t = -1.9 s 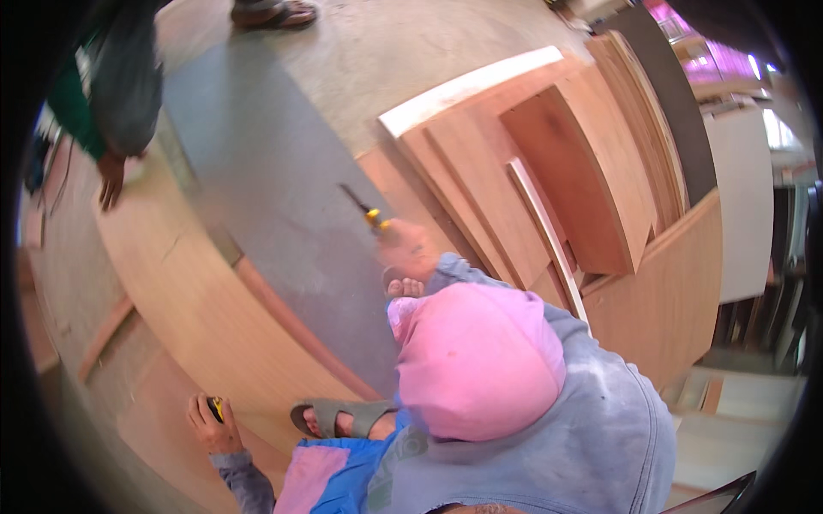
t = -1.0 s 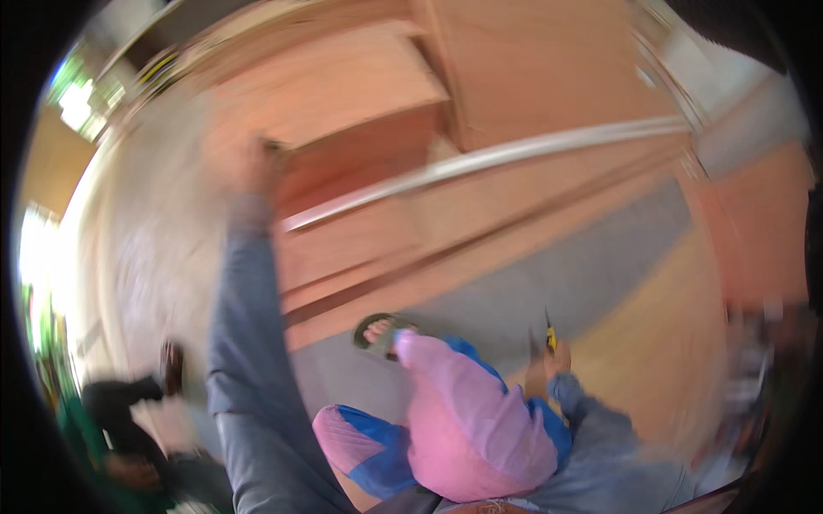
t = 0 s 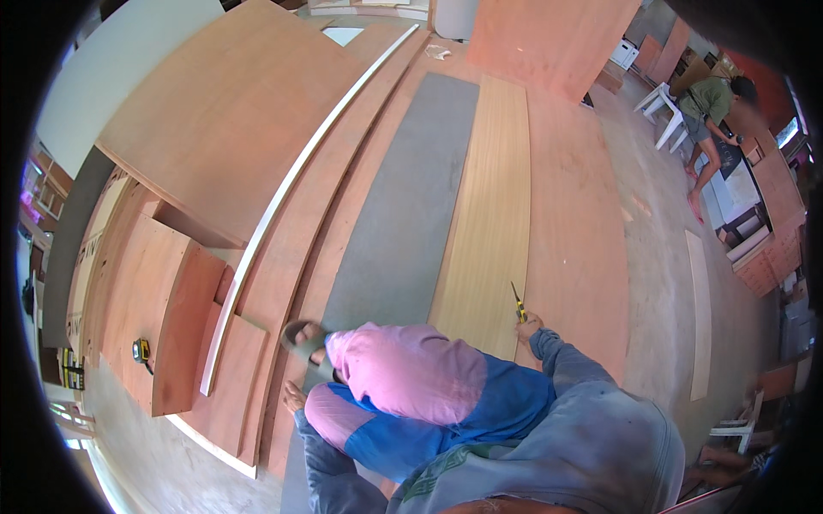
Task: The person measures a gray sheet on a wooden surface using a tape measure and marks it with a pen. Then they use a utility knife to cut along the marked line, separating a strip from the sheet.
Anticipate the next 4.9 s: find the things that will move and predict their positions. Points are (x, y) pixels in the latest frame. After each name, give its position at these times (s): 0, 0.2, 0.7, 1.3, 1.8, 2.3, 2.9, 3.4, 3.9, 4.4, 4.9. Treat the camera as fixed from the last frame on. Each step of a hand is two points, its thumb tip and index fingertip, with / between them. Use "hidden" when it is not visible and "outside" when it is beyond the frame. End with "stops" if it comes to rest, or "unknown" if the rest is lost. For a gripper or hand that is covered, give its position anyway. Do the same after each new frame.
yellow utility knife: (521, 311) (535, 248) (542, 238) (547, 212) (547, 221) (548, 221) (547, 210) (526, 217) (531, 224) (539, 222) (558, 215)
left hand: (288, 380)/(279, 383) (308, 393)/(290, 391) (296, 412)/(275, 394) (459, 327)/(424, 309) (463, 335)/(420, 315) (461, 328)/(419, 314) (452, 319)/(426, 317) (450, 344)/(410, 330) (446, 335)/(417, 328) (435, 335)/(416, 336) (448, 327)/(420, 319)
right hand: (514, 321)/(516, 318) (530, 252)/(533, 252) (536, 253)/(539, 247) (544, 230)/(550, 224) (543, 241)/(550, 231) (543, 235)/(551, 227) (538, 218)/(541, 222) (509, 223)/(510, 227) (514, 233)/(516, 238) (524, 230)/(524, 233) (548, 239)/(552, 224)

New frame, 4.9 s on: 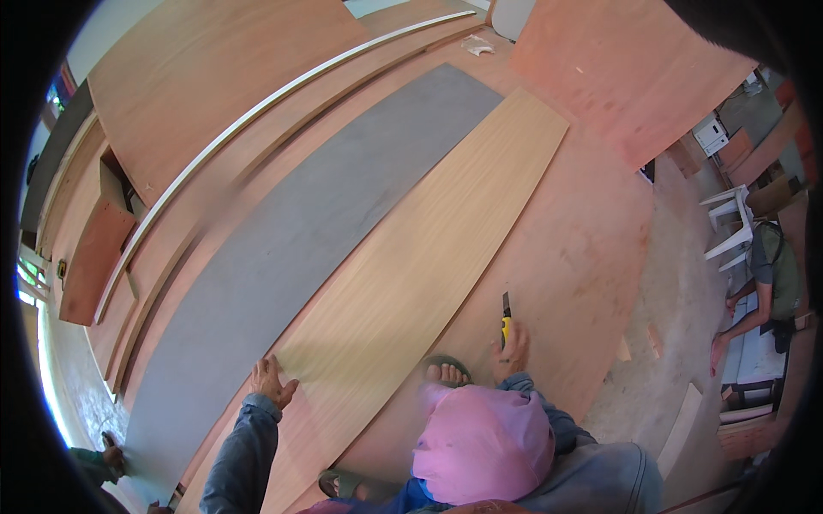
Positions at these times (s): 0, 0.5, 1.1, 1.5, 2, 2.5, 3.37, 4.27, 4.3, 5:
long light wood-grain board: (360, 341) (369, 325) stops
long gray laminate sheet: (255, 276) (245, 311) (224, 341) (264, 291) (259, 274) (265, 268) (279, 267) (276, 260) stops
left hand: (291, 384)/(271, 358) (315, 354)/(302, 349) (313, 343)/(309, 341) (312, 351)/(308, 349) (289, 355)/(283, 346) (267, 357)/(256, 340) (272, 353)/(262, 342) (282, 344)/(278, 340) (283, 343)/(279, 339) (288, 335)/(284, 333)
right hand: (489, 341)/(507, 323) (406, 325)/(398, 313) (338, 313)/(322, 300) (336, 316)/(328, 300) (326, 315)/(323, 297) (356, 322)/(351, 297) (403, 379)/(394, 362) (408, 394)/(399, 377) (408, 393)/(399, 376) (410, 388)/(402, 370)

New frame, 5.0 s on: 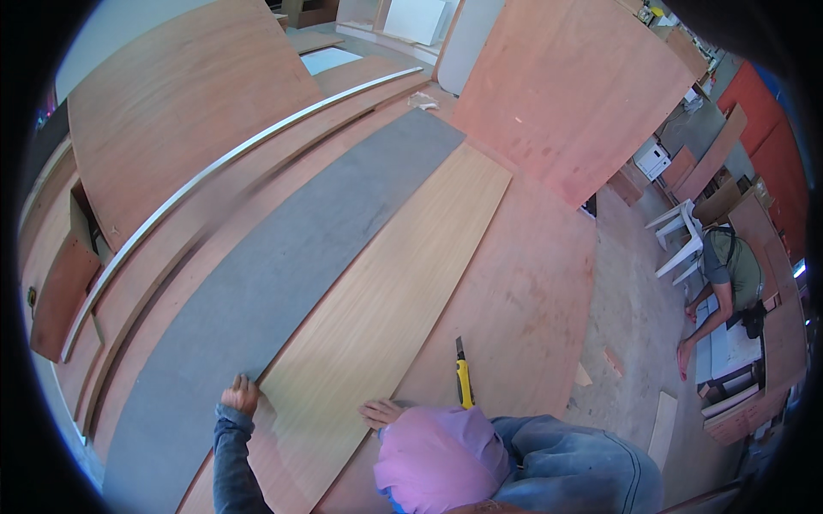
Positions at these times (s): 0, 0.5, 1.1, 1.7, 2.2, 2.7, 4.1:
long light wood-grain board: (337, 370) (337, 370) (337, 370) (337, 370) (306, 470) (307, 401) (324, 396)
long gray laminate sheet: (237, 312) (225, 323) (220, 342) stops
left hand: (252, 391)/(248, 389) (253, 390)/(249, 388) (264, 485)/(230, 459) (264, 455)/(249, 461) (249, 456)/(244, 467) (215, 446)/(203, 457) (235, 477)/(212, 487)
right hand: (375, 437)/(365, 420) (375, 429)/(368, 415) (324, 369)/(312, 354) (305, 363)/(311, 354) (411, 332)/(411, 327) (397, 357)/(395, 358) (373, 342)/(360, 312)

